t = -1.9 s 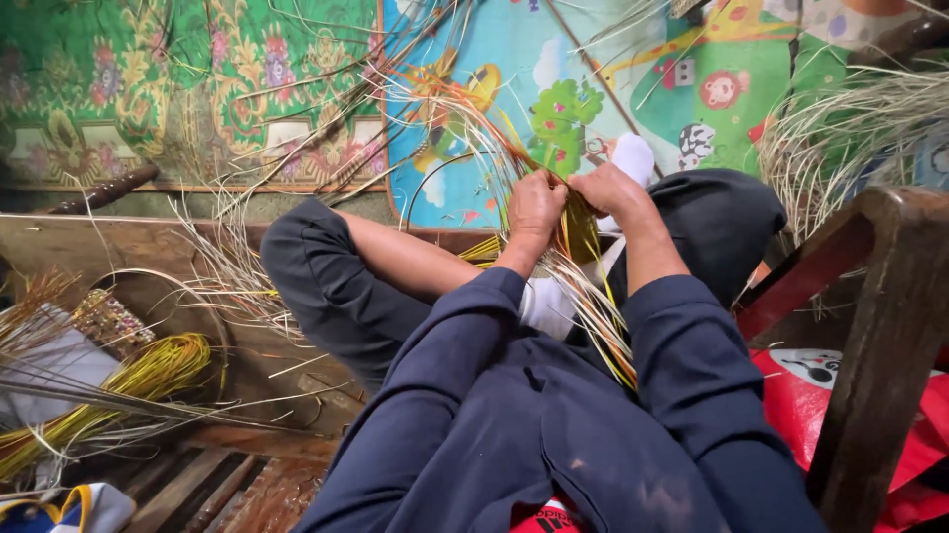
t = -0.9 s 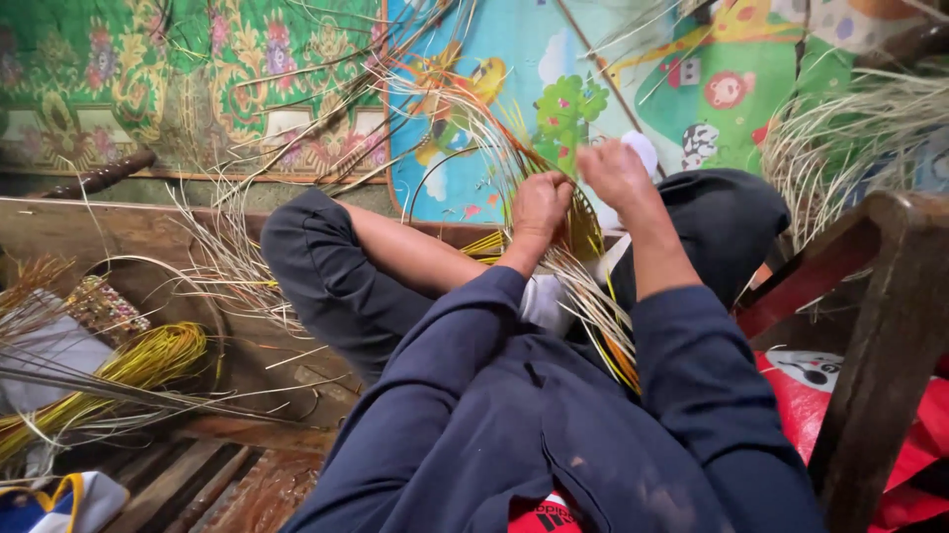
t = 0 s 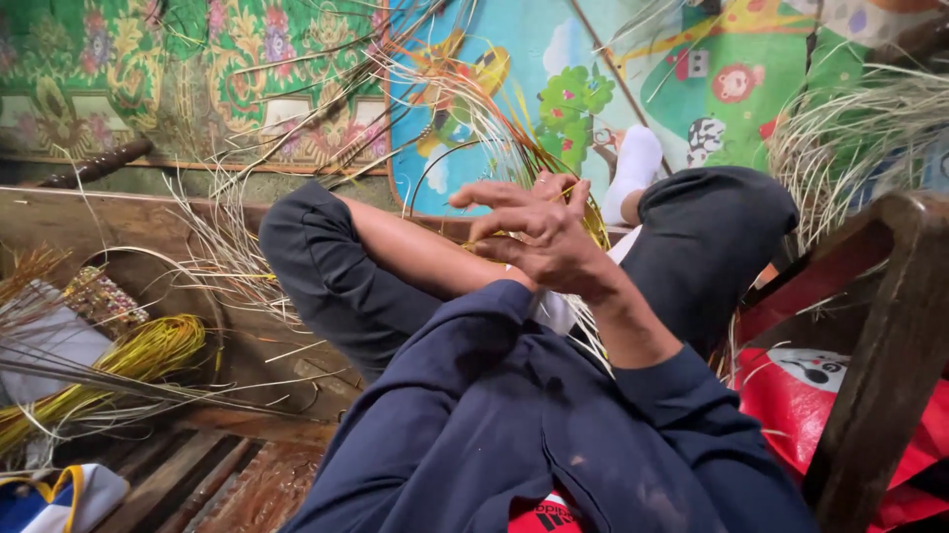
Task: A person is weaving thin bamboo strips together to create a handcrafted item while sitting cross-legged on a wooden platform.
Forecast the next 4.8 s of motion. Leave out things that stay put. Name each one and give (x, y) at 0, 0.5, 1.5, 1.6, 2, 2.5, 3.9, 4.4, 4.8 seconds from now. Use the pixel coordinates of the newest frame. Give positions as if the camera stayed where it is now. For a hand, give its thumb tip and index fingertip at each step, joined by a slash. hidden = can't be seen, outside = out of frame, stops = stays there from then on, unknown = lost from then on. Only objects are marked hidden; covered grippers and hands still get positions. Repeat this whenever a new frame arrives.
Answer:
partly woven bamboo piece with white, orange and yellow strips: (589, 222) (576, 216) (573, 235) (581, 223) (573, 219) (562, 226) (556, 217) stops
left hand: (506, 203)/(478, 206) (564, 174)/(557, 180) (567, 183)/(558, 196) (568, 173)/(553, 184) (566, 171)/(556, 173) (529, 220)/(522, 231) (415, 182)/(424, 190) (299, 240)/(294, 240) (288, 283)/(294, 289)
right hand: (489, 245)/(477, 231) (575, 178)/(585, 182) (572, 170)/(581, 183) (584, 176)/(590, 185) (728, 91)/(717, 91) (427, 291)/(419, 281) (580, 177)/(584, 179) stops

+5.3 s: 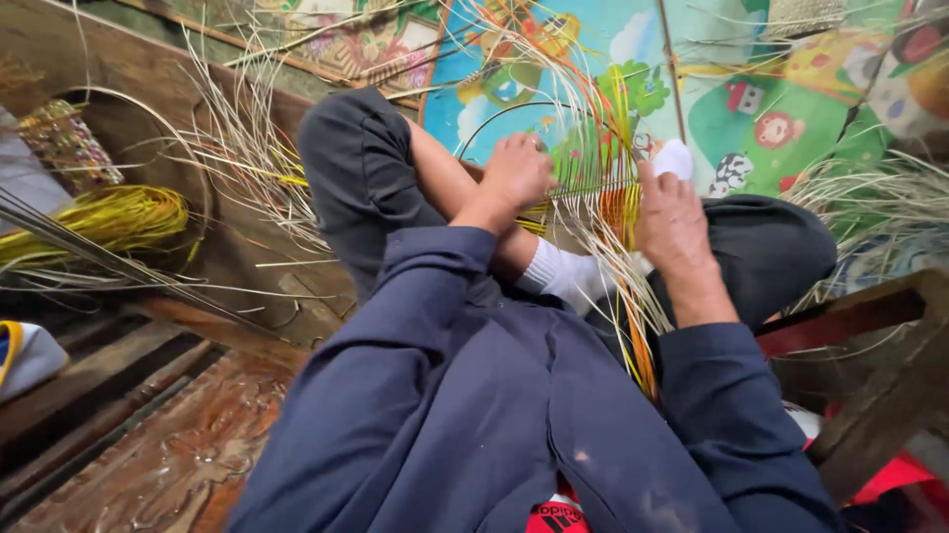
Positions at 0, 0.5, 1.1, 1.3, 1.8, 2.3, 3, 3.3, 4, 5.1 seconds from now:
partly woven bamboo piece with white, orange and yellow strips: (590, 204) (589, 213) (586, 208) (582, 210) (578, 209) (573, 207) (565, 209) (562, 208) stops
left hand: (552, 178)/(547, 171) (546, 182)/(544, 174) (551, 188)/(554, 197) (550, 189)/(553, 197) (553, 193)/(552, 193) (548, 188)/(547, 194) (545, 188)/(543, 194) (544, 186)/(545, 190) (551, 192)/(541, 174) (549, 188)/(545, 186)
right hand: (639, 217)/(638, 169) (583, 115)/(550, 119) (630, 195)/(629, 180) (619, 199)/(618, 182) (602, 189)/(607, 188) (589, 191)/(594, 193) (574, 197)/(581, 201) (575, 199)/(576, 199) (571, 206)/(569, 203) (554, 200)/(565, 202)

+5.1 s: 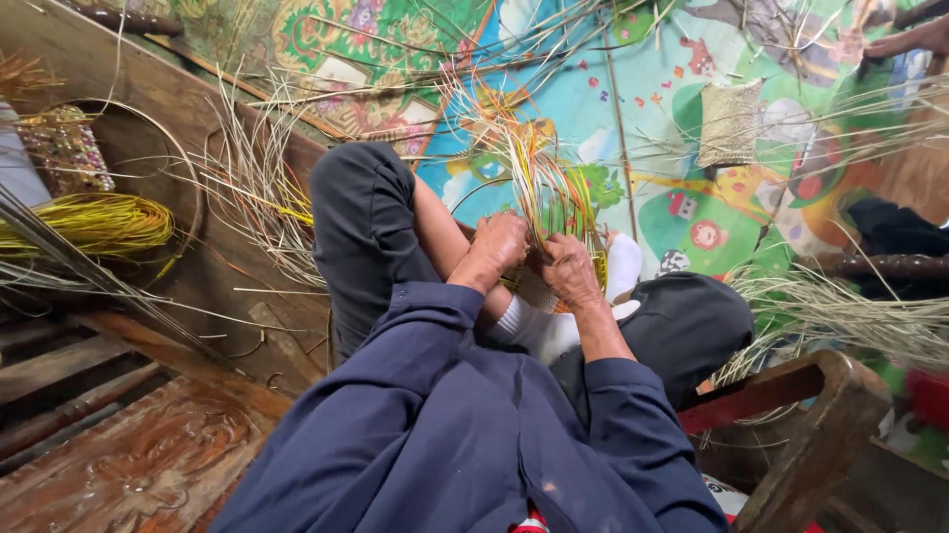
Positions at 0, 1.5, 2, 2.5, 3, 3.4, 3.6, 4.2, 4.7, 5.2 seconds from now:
right hand: (533, 256)/(542, 259) (545, 270)/(542, 266) (543, 251)/(553, 249) (548, 253)/(553, 250) (552, 262)/(553, 261) (548, 250)/(555, 247) (553, 262)/(558, 264) (556, 261)/(559, 260) (553, 243)/(567, 247) (556, 237)/(566, 243)

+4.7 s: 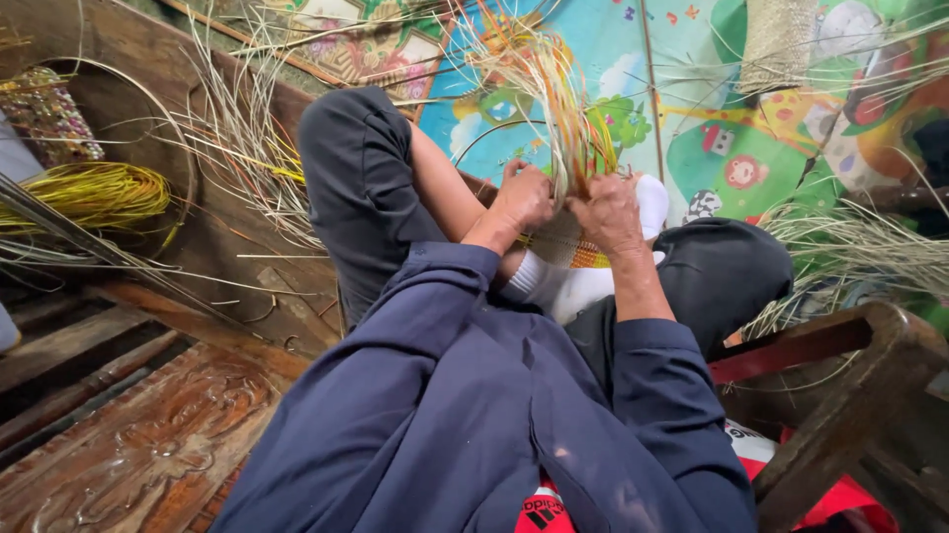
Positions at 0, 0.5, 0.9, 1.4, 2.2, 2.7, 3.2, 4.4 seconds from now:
left hand: (552, 205)/(547, 205) (555, 211)/(551, 210) (555, 203)/(544, 203) (558, 204)/(548, 204) (557, 209)/(553, 208) (559, 214)/(555, 212) (564, 204)/(554, 206) (573, 203)/(562, 206)
right hand: (566, 195)/(582, 198) (570, 188)/(581, 194) (571, 217)/(581, 214) (574, 199)/(585, 202) (574, 201)/(586, 198) (579, 188)/(584, 196) (581, 210)/(589, 218) (578, 216)/(595, 214)

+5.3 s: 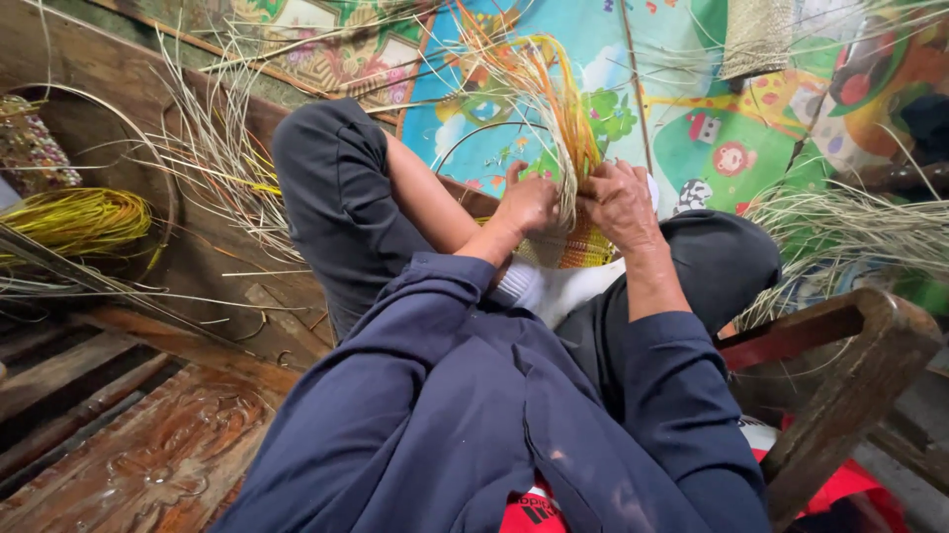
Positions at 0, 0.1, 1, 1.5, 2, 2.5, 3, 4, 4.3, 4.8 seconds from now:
right hand: (573, 192)/(584, 198) (577, 183)/(589, 190) (582, 201)/(587, 200) (579, 182)/(588, 182) (579, 201)/(585, 196) (596, 179)/(601, 191) (601, 197)/(598, 196) (611, 179)/(605, 188) (596, 192)/(598, 191) (609, 178)/(607, 183)

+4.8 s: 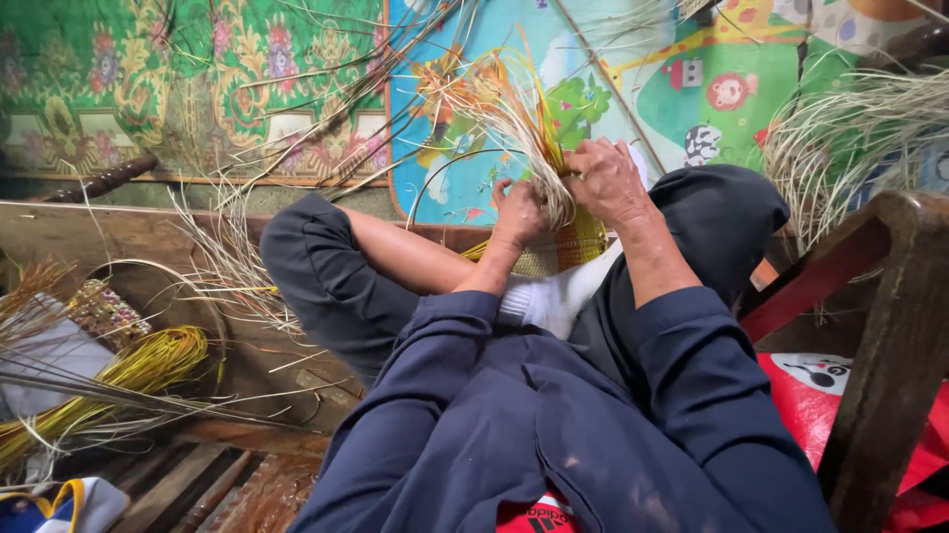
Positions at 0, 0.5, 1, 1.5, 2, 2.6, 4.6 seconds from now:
partly woven bamboo piece with white, orange and yellow strips: (564, 227) (565, 225) (563, 226) (564, 224) (567, 225) (568, 226) (533, 218)
left hand: (547, 205)/(539, 201) (555, 210)/(544, 209) (546, 204)/(538, 209) (555, 192)/(546, 201) (559, 200)/(548, 205) (562, 197)/(551, 202) (510, 154)/(531, 154)
right hand: (565, 175)/(566, 180) (571, 183)/(572, 184) (572, 186)/(575, 186) (571, 197)/(572, 193) (577, 181)/(581, 181) (578, 172)/(577, 179) (495, 210)/(537, 144)

